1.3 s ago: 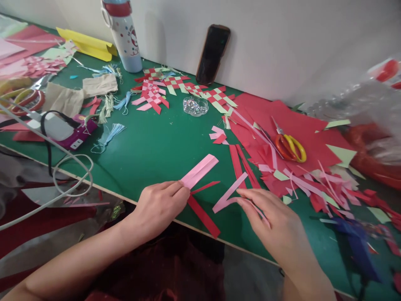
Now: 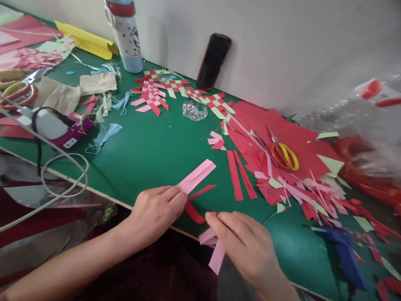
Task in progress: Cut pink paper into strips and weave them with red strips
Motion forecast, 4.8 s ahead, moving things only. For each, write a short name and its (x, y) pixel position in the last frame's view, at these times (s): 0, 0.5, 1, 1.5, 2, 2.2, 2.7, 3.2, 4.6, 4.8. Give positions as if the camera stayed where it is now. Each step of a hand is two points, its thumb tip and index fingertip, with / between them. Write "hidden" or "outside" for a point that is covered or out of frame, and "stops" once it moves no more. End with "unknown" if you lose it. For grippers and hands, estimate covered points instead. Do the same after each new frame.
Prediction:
folded pink paper strip: (215, 245) (215, 227) (205, 218) (207, 209) (203, 213) (200, 208) (199, 189) (201, 184) stops
red paper strip: (194, 213) (194, 213) (195, 217) (201, 221) (197, 221) (198, 223) (197, 219) (195, 219) (197, 219) (192, 212)
left hand: (183, 199)/(182, 200) (181, 198)/(180, 203) (182, 199)/(182, 202) (181, 199)/(182, 200) (183, 199)/(183, 198) (182, 200)/(182, 199) (187, 221)/(183, 198) (186, 206)/(183, 198) (180, 218)/(189, 208) (179, 221)/(188, 206)
right hand: (223, 225)/(209, 217) (218, 213)/(212, 210) (219, 244)/(203, 238) (220, 258)/(207, 260) (212, 212)/(197, 209) (206, 194)/(202, 196) (201, 183)/(204, 184) (202, 206)/(194, 201) (222, 197)/(217, 186) (204, 213)/(194, 206)

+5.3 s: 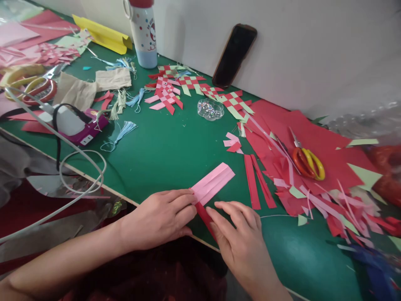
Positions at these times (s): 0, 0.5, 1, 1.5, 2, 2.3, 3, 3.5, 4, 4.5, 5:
folded pink paper strip: (218, 188) (219, 187) (222, 185) (224, 186) (221, 191) (220, 194) (217, 200) (214, 202) (210, 212) (210, 212) (208, 204)
bunch of pink paper strips: (210, 181) (211, 181) (212, 181) (212, 181) (210, 180) (208, 180) (208, 194) (204, 197) (201, 198) (199, 197) (203, 198)
red paper strip: (206, 219) (203, 212) (205, 217) (207, 221) (213, 227) (214, 227) (197, 232) (188, 235) (190, 223) (189, 218) (198, 232)
left hand: (192, 229)/(192, 213) (190, 231)/(197, 216) (190, 230)/(198, 216) (189, 232)/(199, 217) (189, 232)/(199, 216) (189, 233)/(199, 216) (179, 240)/(196, 220) (173, 234)/(195, 222) (184, 221)/(189, 219) (188, 220)/(189, 216) (191, 225)/(192, 217)
right hand: (217, 220)/(205, 210) (208, 215)/(203, 201) (210, 214)/(204, 201) (220, 212)/(215, 192) (207, 190)/(200, 173) (212, 193)/(207, 174) (203, 250)/(200, 231) (191, 237)/(188, 222) (198, 230)/(194, 227) stops

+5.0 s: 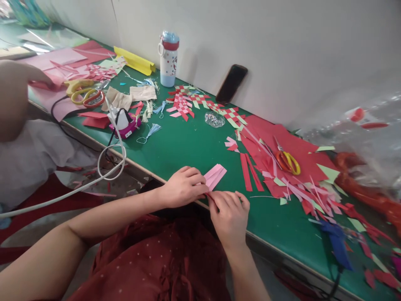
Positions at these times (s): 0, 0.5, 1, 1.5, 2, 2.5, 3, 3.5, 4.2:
folded pink paper strip: (217, 180) (217, 180) (208, 189) (207, 190) (215, 181) (219, 177) (219, 177) (222, 173) (217, 178)
bunch of pink paper strips: (214, 176) (212, 175) (204, 182) (203, 183) (214, 172) stops
red paper strip: (211, 198) (216, 207) (218, 207) (215, 209) (222, 201) stops
left hand: (206, 192)/(205, 190) (204, 193)/(201, 194) (204, 190)/(204, 192) (197, 213)/(201, 197) (205, 210)/(208, 189) (202, 210)/(207, 190) (200, 201)/(209, 189) (199, 196)/(209, 189) (199, 196)/(208, 189)
right hand: (211, 195)/(208, 195) (223, 195)/(217, 185) (201, 172)/(199, 161) (202, 172)/(198, 161) (218, 175)/(213, 162) (219, 174)/(224, 155) (218, 164)/(219, 162) (229, 156)/(225, 154) (220, 165)/(222, 154)

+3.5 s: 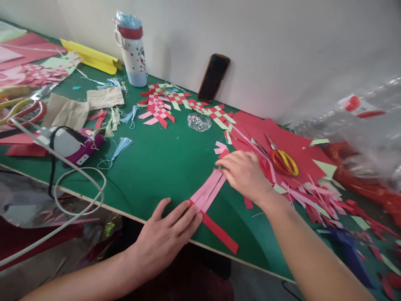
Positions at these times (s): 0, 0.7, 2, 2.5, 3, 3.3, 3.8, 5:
folded pink paper strip: (214, 194) (209, 201) (214, 193) (210, 195) (211, 195) (210, 199) (209, 204) (217, 189)
red paper strip: (248, 201) (248, 201) (236, 188) (228, 187) (236, 189) (228, 194) (226, 207) (209, 196)
left hand: (188, 232)/(200, 217) (188, 231)/(199, 217) (189, 225)/(200, 216) (189, 224)/(200, 215) (191, 240)/(199, 215) (190, 246)/(201, 216) (189, 238)/(201, 217) (192, 238)/(202, 216)
right hand: (219, 169)/(214, 167) (210, 182)/(211, 165) (233, 177)/(232, 179) (224, 175)/(222, 179) (232, 179)/(227, 182) (225, 185)/(221, 189) (221, 198)/(220, 204) (214, 195)/(210, 198)

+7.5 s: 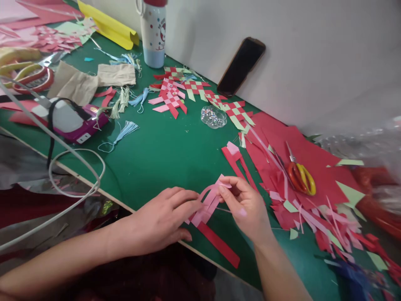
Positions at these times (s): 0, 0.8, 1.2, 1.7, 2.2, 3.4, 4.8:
folded pink paper strip: (212, 207) (215, 208) (219, 201) stops
red paper strip: (217, 242) (222, 251) (221, 250) (219, 249) (215, 244) (214, 234) (220, 244)
left hand: (188, 232)/(202, 209) (198, 249)/(207, 228) (198, 249)/(207, 228) (195, 254)/(205, 230) (183, 248)/(197, 230) (184, 255)/(199, 230) (189, 282)/(200, 226)
right hand: (220, 185)/(219, 182) (220, 184)/(218, 177) (238, 212)/(227, 207) (223, 221)/(204, 208) (210, 228)/(206, 208) (208, 236)/(205, 209) (217, 227)/(212, 207)

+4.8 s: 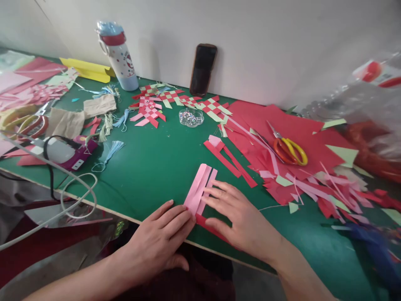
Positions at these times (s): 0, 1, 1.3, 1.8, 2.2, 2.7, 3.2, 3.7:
folded pink paper strip: (207, 191) (205, 189) (206, 190) (205, 190) (205, 191) (203, 192) (201, 186) (199, 185)
red paper strip: (214, 230) (214, 230) (215, 230) (213, 228) (213, 229) (211, 229) (209, 227) (206, 225)
red paper strip: (222, 159) (222, 159) (220, 156) (229, 161) (231, 175) (226, 182) (218, 200) (211, 203)
left hand: (191, 273)/(194, 219) (195, 262)/(195, 216) (194, 262)/(197, 217) (195, 255)/(195, 216) (194, 252)/(195, 216) (190, 241)/(196, 217) (182, 230)/(195, 216) (180, 228)/(194, 214)
right hand: (208, 215)/(201, 198) (205, 231)/(204, 227) (214, 154)/(217, 152) (214, 154)/(223, 156) (211, 161)/(220, 166) (203, 164)/(211, 170) (200, 192)/(202, 192) (195, 194)/(197, 202)

